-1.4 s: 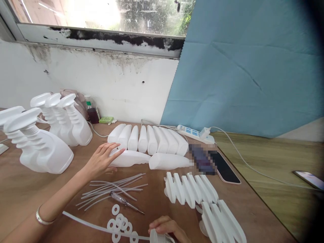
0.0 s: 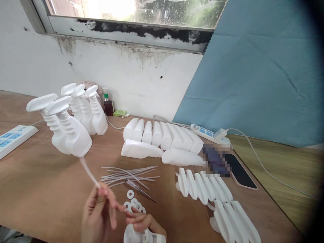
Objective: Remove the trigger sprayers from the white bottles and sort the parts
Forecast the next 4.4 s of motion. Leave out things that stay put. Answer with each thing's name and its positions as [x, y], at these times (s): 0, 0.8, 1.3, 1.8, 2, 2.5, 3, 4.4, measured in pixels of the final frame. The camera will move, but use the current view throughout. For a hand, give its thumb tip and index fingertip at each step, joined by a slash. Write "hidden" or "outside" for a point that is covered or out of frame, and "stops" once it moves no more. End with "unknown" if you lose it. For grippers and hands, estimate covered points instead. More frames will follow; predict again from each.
white trigger sprayer: [144, 236] [159, 231] [157, 226] [136, 220] [125, 200] [116, 191] [132, 197] [135, 212]
clear-handled screwdriver: [140, 190] [140, 190] [140, 190] [140, 190] [140, 190] [138, 187] [174, 203] [166, 196]
translucent dip tube: [95, 182] [119, 170] hidden hidden hidden hidden hidden hidden
white ring gasket: hidden [147, 226] [146, 221] [126, 218] [115, 201] [115, 191] [131, 196] [137, 210]
left hand: [106, 192]/[109, 199] [100, 178]/[105, 172] [111, 186]/[116, 166] outside/[139, 191] [124, 208]/[132, 188] [120, 194]/[122, 187] [136, 200]/[135, 192] [141, 218]/[135, 217]
right hand: [138, 239]/[135, 229] outside/[151, 219] [150, 233]/[148, 211] [135, 238]/[140, 215] [132, 226]/[137, 191] [147, 193]/[143, 195] [158, 203]/[160, 198] [151, 200]/[154, 199]

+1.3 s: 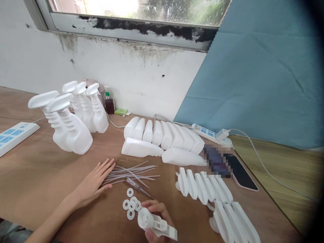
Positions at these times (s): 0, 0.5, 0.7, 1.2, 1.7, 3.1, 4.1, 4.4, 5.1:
white trigger sprayer: [156, 225] [135, 218] [124, 198] [116, 189] [132, 195] [135, 210] [136, 222] [135, 203] [132, 180]
clear-handled screwdriver: [139, 188] [139, 188] [139, 188] [138, 185] [174, 203] [166, 195] [162, 194] [162, 192] [158, 194]
white ring gasket: [145, 219] [125, 216] [115, 199] [115, 189] [131, 194] [137, 208] [140, 221] hidden hidden
left hand: [111, 184]/[116, 165] [123, 242]/[138, 189] [124, 206]/[132, 186] [120, 192]/[121, 185] [136, 198]/[135, 190] [140, 216]/[135, 215] [135, 235]/[134, 227] [129, 202]/[131, 200] [126, 180]/[135, 176]
right hand: [149, 231]/[147, 210] [134, 236]/[139, 213] [131, 224]/[137, 190] [147, 191]/[143, 193] [157, 201]/[160, 197] [151, 199]/[154, 198] [154, 199]/[159, 198] [155, 191]/[158, 193] [155, 198]/[156, 199]

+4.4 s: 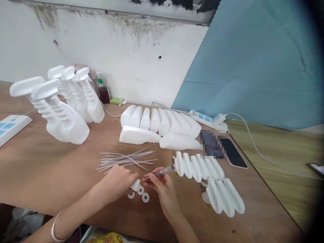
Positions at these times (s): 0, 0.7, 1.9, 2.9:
white trigger sprayer: [135, 184] [131, 165] [201, 201] [208, 196]
clear-handled screwdriver: [159, 173] [156, 175] [153, 185] [153, 185]
left hand: [129, 184]/[131, 182] [125, 165]/[133, 161] [142, 191]/[146, 187] [137, 192]/[141, 191]
right hand: [152, 173]/[155, 174] [153, 179]/[154, 180] [205, 205]/[206, 202] [212, 201]/[216, 199]

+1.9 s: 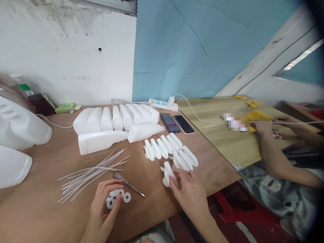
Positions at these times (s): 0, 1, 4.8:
white trigger sprayer: [170, 174] [174, 167] hidden
left hand: [118, 196]/[121, 190] [112, 200]/[117, 196] unknown
right hand: [173, 175]/[173, 172] [177, 170]/[179, 166] unknown

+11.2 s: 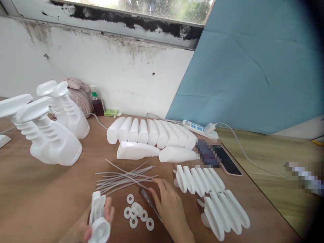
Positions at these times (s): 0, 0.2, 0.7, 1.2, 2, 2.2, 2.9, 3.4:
white trigger sprayer: [98, 217] [120, 194] [130, 180] [129, 180] [130, 180] [130, 181] [132, 188] [138, 193]
clear-handled screwdriver: [151, 204] [149, 199] [183, 209] [148, 209] [152, 191] [154, 194] [155, 195] [161, 209]
white ring gasket: [101, 232] [125, 205] [130, 185] [130, 183] [132, 184] [132, 185] [130, 200] hidden
left hand: [85, 239]/[105, 219] [118, 197]/[128, 192] [132, 172]/[137, 177] [131, 172]/[136, 177] [132, 174]/[132, 180] [132, 176]/[131, 182] [137, 188]/[138, 184] [142, 200]/[141, 192]
right hand: [153, 188]/[153, 182] [148, 203]/[151, 200] [175, 208]/[182, 200] [149, 210]/[147, 217] [149, 190]/[153, 194] [151, 192]/[157, 196] [153, 191]/[161, 193] [158, 205]/[165, 205]

